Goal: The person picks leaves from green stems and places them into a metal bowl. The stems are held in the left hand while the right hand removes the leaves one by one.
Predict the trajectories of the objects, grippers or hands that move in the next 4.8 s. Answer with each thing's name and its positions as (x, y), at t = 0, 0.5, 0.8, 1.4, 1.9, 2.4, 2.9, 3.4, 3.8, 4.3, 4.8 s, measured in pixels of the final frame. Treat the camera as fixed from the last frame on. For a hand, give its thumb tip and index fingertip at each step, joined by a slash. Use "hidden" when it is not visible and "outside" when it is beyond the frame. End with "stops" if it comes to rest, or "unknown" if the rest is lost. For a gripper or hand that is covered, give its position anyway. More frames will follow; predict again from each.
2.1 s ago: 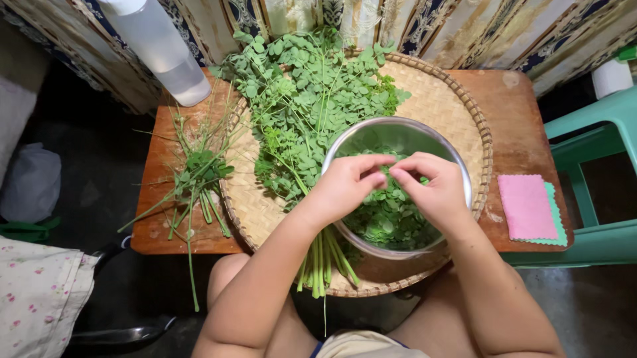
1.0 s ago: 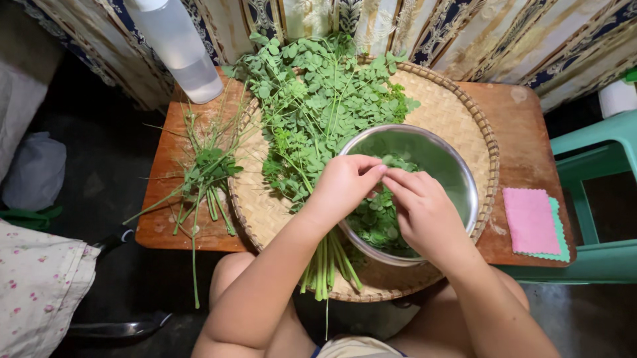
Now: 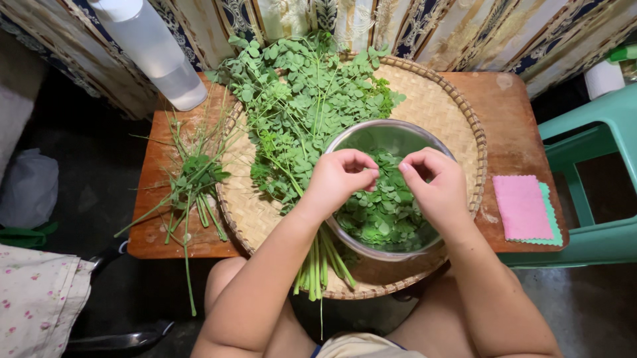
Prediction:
small green leaf cluster: hidden hidden hidden (378, 179) (389, 174) (253, 192) (240, 199) stops
small leafy sprig: hidden hidden hidden hidden hidden hidden hidden hidden (380, 194) (388, 178) (385, 179)
left hand: (377, 173)/(377, 168) (368, 173)/(363, 173) (308, 168)/(287, 178) (372, 167)/(384, 160) (382, 177)/(392, 159) (271, 180)/(276, 167) (352, 168)/(356, 161) (367, 180)/(373, 173) (379, 202)/(387, 176) (382, 177)/(386, 171) (384, 177)/(384, 174)
right hand: (402, 167)/(404, 169) (397, 171)/(400, 171) (394, 199)/(390, 185) (390, 191)/(389, 184) (400, 174)/(394, 161) (390, 184)/(386, 176) (385, 220)/(385, 215) (377, 223)/(384, 209) (377, 208)/(380, 205) (394, 184)/(396, 174) (400, 174)/(397, 172)

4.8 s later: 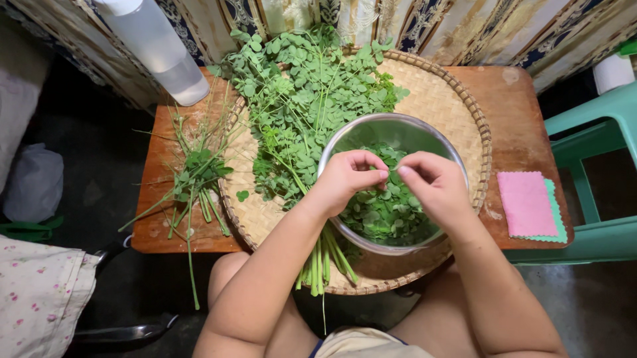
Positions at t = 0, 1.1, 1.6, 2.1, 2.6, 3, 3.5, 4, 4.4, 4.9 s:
small leafy sprig: (386, 176) (382, 178) (365, 161) (363, 155) (373, 168) (377, 170) (373, 174) (391, 174) stops
left hand: (385, 175)/(386, 171) (380, 178)/(380, 175) (353, 148)/(370, 140) (334, 130)/(368, 130) (366, 175)/(380, 137) (376, 169)/(382, 137) (371, 169)/(386, 146) (390, 176)/(396, 160) (385, 171)/(388, 155) (389, 176)/(387, 171)
right hand: (401, 171)/(398, 169) (388, 177)/(389, 176) (411, 165)/(411, 169) (364, 217)/(357, 213) (391, 177)/(391, 168) (396, 177)/(395, 159) (379, 186)/(380, 177) (408, 175)/(402, 169) (392, 174)/(395, 165) (396, 171)/(397, 168)

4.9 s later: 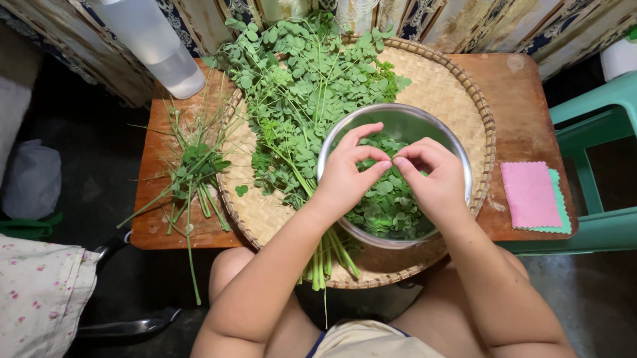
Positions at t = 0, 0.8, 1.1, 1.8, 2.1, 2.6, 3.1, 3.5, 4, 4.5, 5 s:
left hand: (390, 167)/(388, 163) (325, 135)/(322, 140) (362, 175)/(368, 163) (360, 171)/(364, 168) (370, 175)/(373, 172) (374, 181)/(374, 176) (301, 133)/(302, 135) (331, 143)/(328, 143) (343, 146)/(358, 137) (348, 154)/(358, 145) (376, 197)/(378, 189)
right hand: (397, 162)/(398, 159) (378, 217)/(383, 206) (372, 200)/(375, 195) (388, 176)/(390, 174) (381, 178)/(382, 177) (383, 184)/(384, 183) (366, 205)/(346, 170) (414, 192)/(366, 173) (395, 195)/(385, 185) (370, 208)/(370, 206) (389, 199)/(386, 196)

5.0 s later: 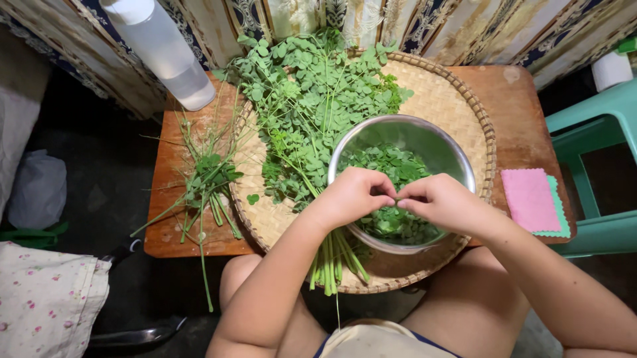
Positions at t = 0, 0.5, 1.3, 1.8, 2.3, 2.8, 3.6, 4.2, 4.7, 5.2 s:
left hand: (392, 204)/(394, 196) (393, 193)/(391, 190) (335, 178)/(333, 178) (345, 153)/(339, 156) (349, 154)/(343, 155) (349, 154)/(344, 154) (357, 159)/(352, 159) (358, 160)/(353, 159) (396, 181)/(385, 181) (385, 179)/(382, 172)
right hand: (404, 206)/(400, 202) (418, 199)/(417, 200) (416, 220)/(410, 199) (404, 192)/(392, 183) (371, 172)/(366, 144) (408, 177)/(397, 164) (405, 187)/(405, 187) (408, 205)/(413, 200) (397, 186)/(400, 181) (388, 175)/(387, 167)

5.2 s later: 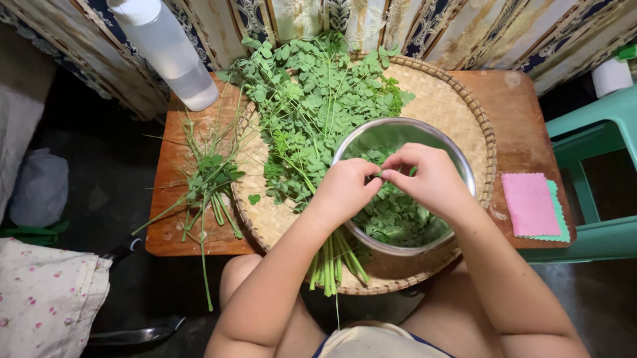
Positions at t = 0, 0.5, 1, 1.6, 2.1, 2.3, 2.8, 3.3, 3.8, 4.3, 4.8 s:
left hand: (383, 180)/(380, 174) (379, 164)/(379, 158) (380, 170)/(377, 167) (387, 178)/(383, 175) (312, 181)/(299, 184) (333, 156)/(326, 158) (385, 197)/(386, 185) (390, 191)/(384, 188) (380, 191)/(374, 186) (317, 180)/(302, 188) (364, 179)/(358, 187)
right hand: (386, 176)/(385, 169) (394, 162)/(394, 157) (403, 160)/(401, 161) (395, 175)/(396, 174) (394, 214)/(378, 201) (395, 205)/(389, 201) (400, 196)/(395, 189) (404, 190)/(401, 184) (383, 199)/(382, 184) (424, 209)/(436, 200) (412, 194)/(416, 189)

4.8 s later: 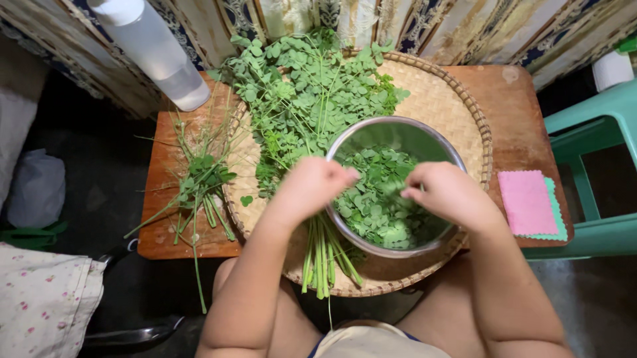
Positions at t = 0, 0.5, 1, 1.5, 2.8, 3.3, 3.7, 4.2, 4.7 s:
thin green stem with leaflets: (396, 191) (359, 166) (381, 178) (385, 170) (367, 185) (333, 151) (352, 162) (386, 177) (384, 179)
left hand: (356, 179)/(350, 187) (367, 162)/(380, 160) (392, 195)/(391, 173) (383, 173)/(386, 166) (371, 171)/(370, 169) (311, 128)/(340, 123) (323, 133)/(363, 132) (378, 171)/(382, 169) (380, 176)/(380, 172)
right hand: (406, 194)/(410, 189) (383, 187)/(388, 182) (393, 174)/(393, 172) (393, 170)/(392, 164) (444, 142)/(442, 145) (334, 232)/(331, 223) (351, 187)/(360, 178) (396, 173)/(399, 175) (400, 168)/(402, 169)

